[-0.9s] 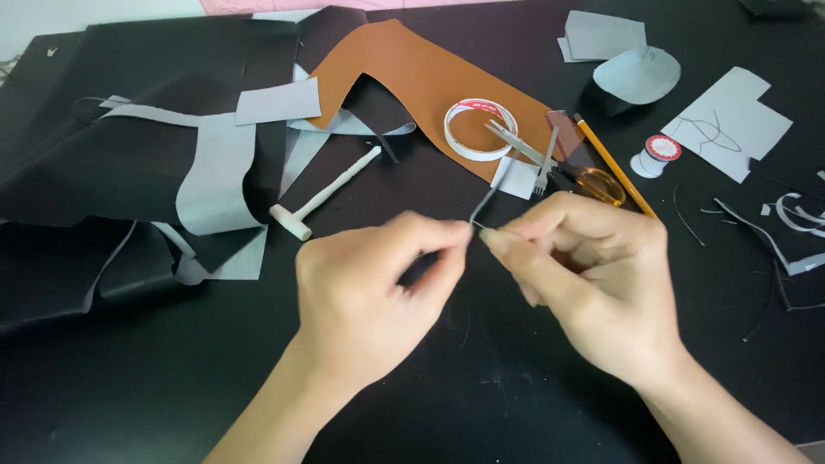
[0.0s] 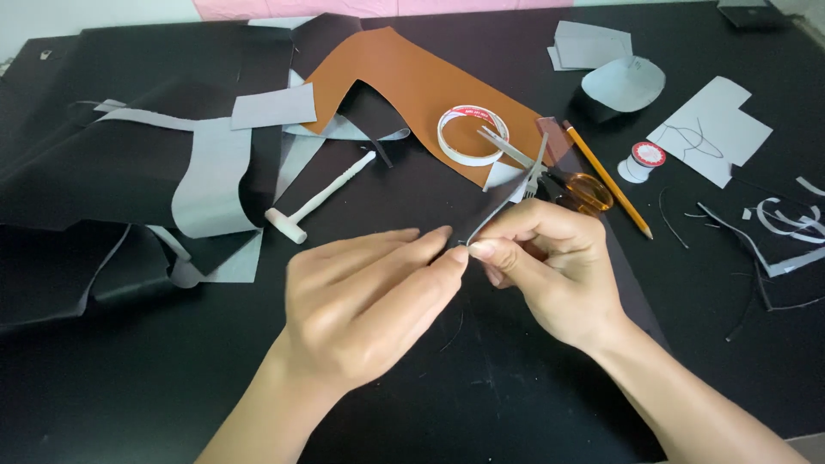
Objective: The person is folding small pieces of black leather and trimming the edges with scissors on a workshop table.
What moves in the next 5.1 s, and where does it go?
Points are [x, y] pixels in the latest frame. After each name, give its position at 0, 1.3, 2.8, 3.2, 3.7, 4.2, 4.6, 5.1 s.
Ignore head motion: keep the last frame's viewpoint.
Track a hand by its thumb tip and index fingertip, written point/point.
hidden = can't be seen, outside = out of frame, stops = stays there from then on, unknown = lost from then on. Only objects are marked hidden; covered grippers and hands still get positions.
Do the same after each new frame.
black and grey leather piece: [480, 214] [466, 297] [491, 288] [454, 269] [462, 269] [270, 119] [137, 157] [166, 154]
sewing needle with thread: hidden hidden hidden hidden hidden hidden [483, 226] [515, 194]
left hand: [459, 256]/[453, 265] [461, 284]/[433, 231] [462, 228]/[456, 223] [441, 208]/[440, 207] [441, 218]/[433, 239] [237, 118]/[236, 95] [94, 147]/[72, 135] [90, 135]/[97, 132]
right hand: [479, 249]/[479, 252] [484, 291]/[478, 304] [477, 218]/[455, 225] [450, 215]/[463, 173] [563, 227]/[503, 231] [476, 208]/[482, 238] [490, 225]/[499, 259] [524, 195]/[518, 223]

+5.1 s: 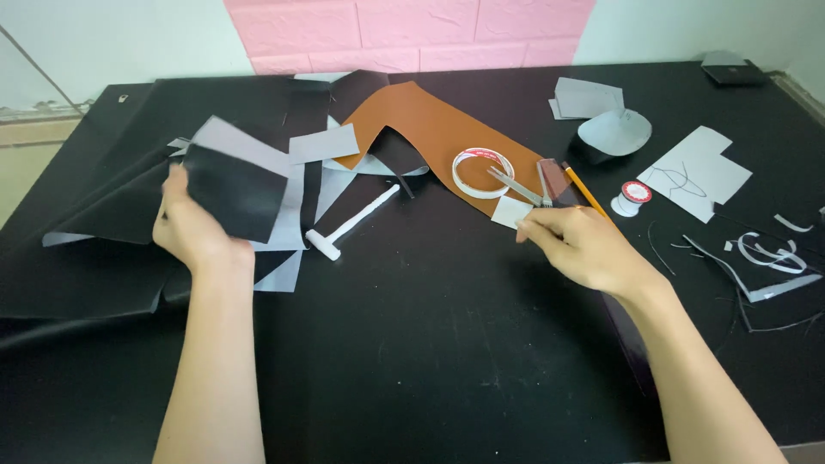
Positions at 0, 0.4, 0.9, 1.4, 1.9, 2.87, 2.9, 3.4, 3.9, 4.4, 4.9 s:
black and grey leather piece: [236, 183] [422, 239] [470, 268] [472, 281] [462, 284] [479, 280] [479, 280] [484, 279] [488, 268] [482, 215] [489, 222]
sewing needle with thread: [520, 223] [510, 223] [495, 223] [495, 225] [499, 228] [498, 234] [498, 234] [499, 237] [498, 237] hidden hidden
left hand: [185, 168]/[186, 165] [404, 207]/[399, 186] [472, 236]/[464, 227] [468, 243]/[451, 257] [492, 249]/[480, 209] [480, 242]/[471, 233] [477, 239]/[470, 234] [478, 244]/[473, 236] [482, 250]/[476, 243] [492, 270]/[482, 266] [496, 278]/[487, 270]
right hand: [527, 224]/[522, 248] [516, 219]/[500, 190] [495, 235]/[473, 252] [501, 233]/[480, 249] [503, 238]/[484, 263] [515, 235]/[505, 243] [515, 235]/[504, 242] [517, 238]/[512, 258] [515, 236]/[512, 258] [502, 242]/[498, 263] [503, 245]/[510, 270]

